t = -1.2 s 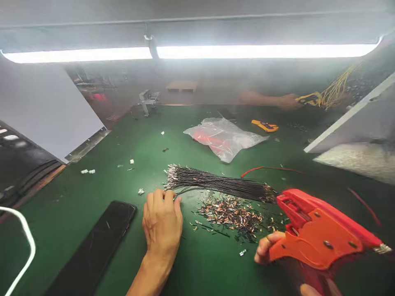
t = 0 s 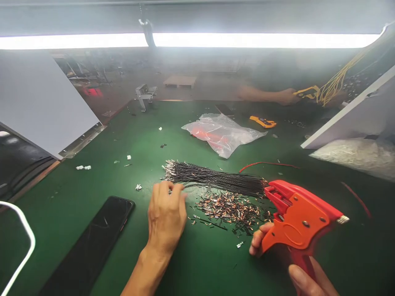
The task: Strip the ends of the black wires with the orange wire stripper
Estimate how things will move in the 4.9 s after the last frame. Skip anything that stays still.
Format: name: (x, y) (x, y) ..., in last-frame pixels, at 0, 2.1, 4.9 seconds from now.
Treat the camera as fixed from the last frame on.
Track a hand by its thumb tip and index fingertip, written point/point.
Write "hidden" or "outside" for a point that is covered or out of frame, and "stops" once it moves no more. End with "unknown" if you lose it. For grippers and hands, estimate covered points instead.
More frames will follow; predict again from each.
orange wire stripper: (299, 228) (281, 231) (258, 247)
left hand: (183, 195)/(185, 191) (230, 218)/(233, 227) (233, 242)/(241, 243)
right hand: (289, 263)/(264, 240) (315, 290)/(250, 256) (267, 268)/(263, 262)

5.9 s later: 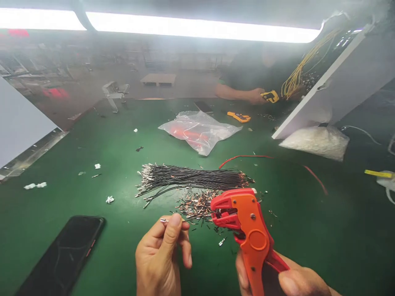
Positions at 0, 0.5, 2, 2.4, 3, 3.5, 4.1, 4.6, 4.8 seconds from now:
orange wire stripper: (251, 230) (246, 238) (250, 240) (243, 241) (267, 208) (268, 216) (262, 213) (263, 210) (271, 202)
black wire with metal terminal: (180, 222) (184, 225) (190, 224) (190, 225) (201, 231) (210, 231) (216, 235) (197, 235) (193, 231)
left hand: (183, 216)/(185, 228) (190, 216)/(189, 232) (196, 217)/(194, 233) (192, 213)/(196, 236) (208, 224)/(207, 229) (217, 228)/(214, 236) (221, 230)/(226, 245) (201, 224)/(205, 239) (200, 224)/(204, 228)
right hand: (283, 283)/(244, 284) outside/(238, 295) (272, 293)/outside outside (277, 251)/(239, 222) (280, 259)/(237, 235) (275, 256)/(240, 243) (270, 245)/(245, 240) (275, 238)/(245, 227)

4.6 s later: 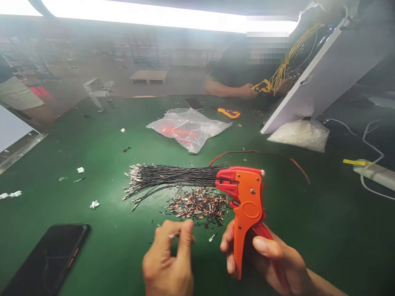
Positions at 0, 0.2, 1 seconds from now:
orange wire stripper: (248, 206) (255, 197) (251, 207)
black wire with metal terminal: (184, 235) (179, 232) (211, 244)
left hand: (188, 224)/(192, 239) (186, 225)/(190, 228) (208, 239)/(217, 240)
right hand: (255, 240)/(231, 236) (259, 233)/(231, 224) (261, 248)/(229, 233)

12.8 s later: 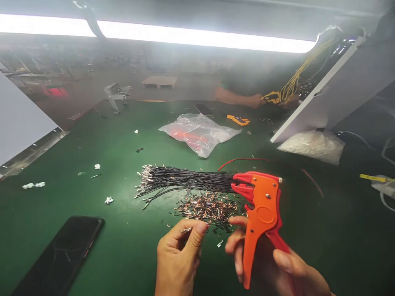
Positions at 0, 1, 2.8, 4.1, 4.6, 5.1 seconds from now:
orange wire stripper: (262, 211) (250, 243) hidden hidden (240, 237) (250, 233)
black wire with metal terminal: (199, 227) (183, 226) (194, 230) (193, 227) (190, 225) (183, 229)
left hand: (206, 221)/(206, 233) (186, 214)/(189, 235) (196, 219)/(197, 243) (197, 215)/(197, 239) (198, 218)/(199, 231) (193, 219)/(193, 230)
right hand: (275, 254)/(234, 224) outside/(229, 280) unknown

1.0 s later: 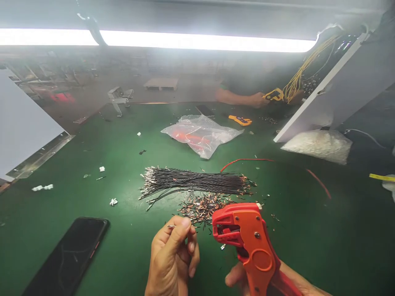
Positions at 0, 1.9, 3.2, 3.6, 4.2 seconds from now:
orange wire stripper: (254, 245) hidden hidden (244, 238) (254, 235)
black wire with metal terminal: (186, 227) (197, 231) (197, 228) (193, 226) (186, 230)
left hand: (189, 216)/(192, 236) (199, 220)/(200, 244) (200, 216)/(201, 240) (201, 220)/(202, 233) (196, 220)/(196, 231)

